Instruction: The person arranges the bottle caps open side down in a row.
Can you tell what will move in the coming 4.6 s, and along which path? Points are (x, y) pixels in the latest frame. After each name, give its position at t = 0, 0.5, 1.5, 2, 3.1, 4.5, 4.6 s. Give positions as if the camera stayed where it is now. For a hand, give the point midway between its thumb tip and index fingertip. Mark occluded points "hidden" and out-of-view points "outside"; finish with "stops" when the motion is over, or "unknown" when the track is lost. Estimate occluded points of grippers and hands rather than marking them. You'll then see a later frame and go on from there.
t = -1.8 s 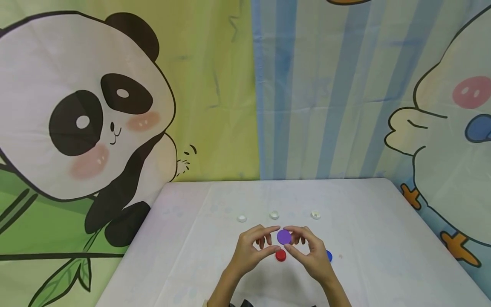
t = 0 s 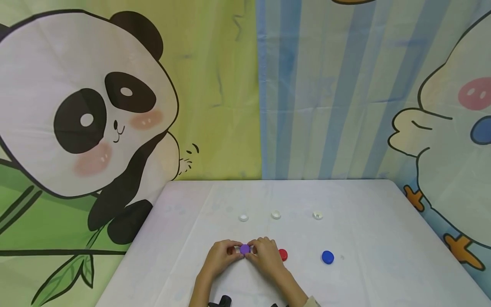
plain white bottle cap: (243, 217) (243, 217) (243, 217) (243, 216) (256, 201) (273, 229) (274, 229)
left hand: (241, 252) (232, 246) (237, 216) (240, 218) (252, 204) (268, 228) (268, 228)
right hand: (244, 252) (248, 241) (246, 216) (245, 218) (258, 204) (275, 231) (276, 232)

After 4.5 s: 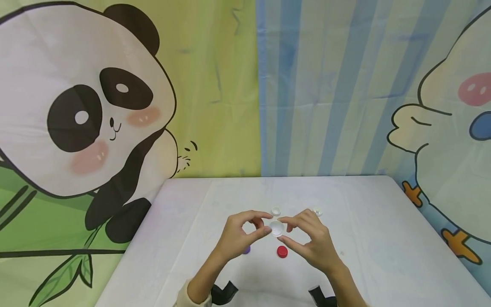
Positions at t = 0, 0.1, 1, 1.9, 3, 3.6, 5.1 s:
plain white bottle cap: (276, 228) (277, 228) (276, 229) (281, 233) (279, 231) (275, 229) (252, 204)
left hand: (270, 227) (270, 227) (270, 232) (276, 236) (275, 234) (270, 232) (248, 206)
right hand: (278, 230) (278, 231) (278, 233) (282, 236) (280, 235) (276, 232) (252, 208)

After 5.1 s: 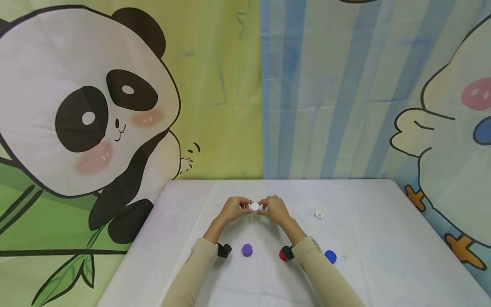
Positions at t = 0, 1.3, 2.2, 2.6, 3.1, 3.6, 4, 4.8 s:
white bottle cap with blue logo: hidden hidden (278, 213) (279, 214) (280, 207) (284, 207) (285, 217) (286, 227)
left hand: (251, 208) (251, 209) (274, 215) (275, 217) (277, 210) (280, 210) (279, 219) (280, 229)
right hand: (255, 210) (263, 209) (280, 215) (279, 216) (281, 210) (286, 211) (287, 221) (287, 231)

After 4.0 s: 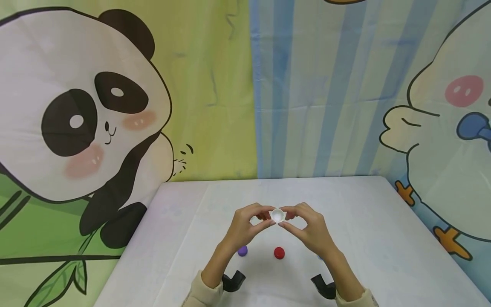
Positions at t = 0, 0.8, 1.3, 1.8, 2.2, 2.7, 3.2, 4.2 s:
white bottle cap with blue logo: (278, 216) (278, 225) (279, 226) (278, 225) (277, 222) (279, 226) (281, 227) (283, 225)
left hand: (272, 218) (273, 227) (274, 227) (274, 229) (272, 225) (275, 229) (276, 230) (278, 226)
right hand: (280, 219) (280, 229) (281, 229) (281, 228) (283, 226) stops

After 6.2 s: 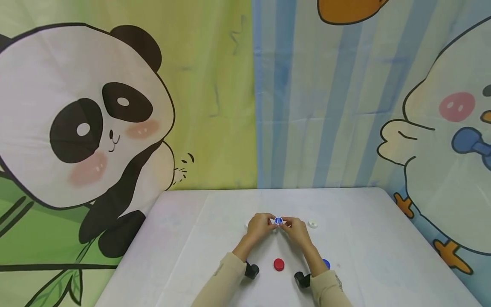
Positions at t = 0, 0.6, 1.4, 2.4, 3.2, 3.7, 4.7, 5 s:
white bottle cap with gray square mark: (313, 224) (313, 224) hidden (313, 222) (314, 223) (315, 224) (314, 203) (313, 204)
left hand: (275, 223) (275, 228) (285, 220) (309, 224) (310, 225) (310, 227) (310, 205) (307, 206)
right hand: (279, 223) (279, 228) (289, 227) (316, 225) (316, 226) (315, 228) (316, 206) (316, 209)

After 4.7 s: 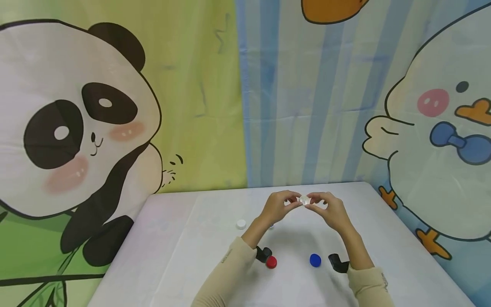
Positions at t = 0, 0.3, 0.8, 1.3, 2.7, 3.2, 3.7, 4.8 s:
white bottle cap with gray square mark: (304, 200) (302, 201) (299, 219) (297, 222) (292, 222) stops
left hand: (300, 202) (297, 204) (294, 222) (291, 223) (286, 225) stops
right hand: (306, 203) (305, 205) (302, 224) (299, 227) (295, 226) stops

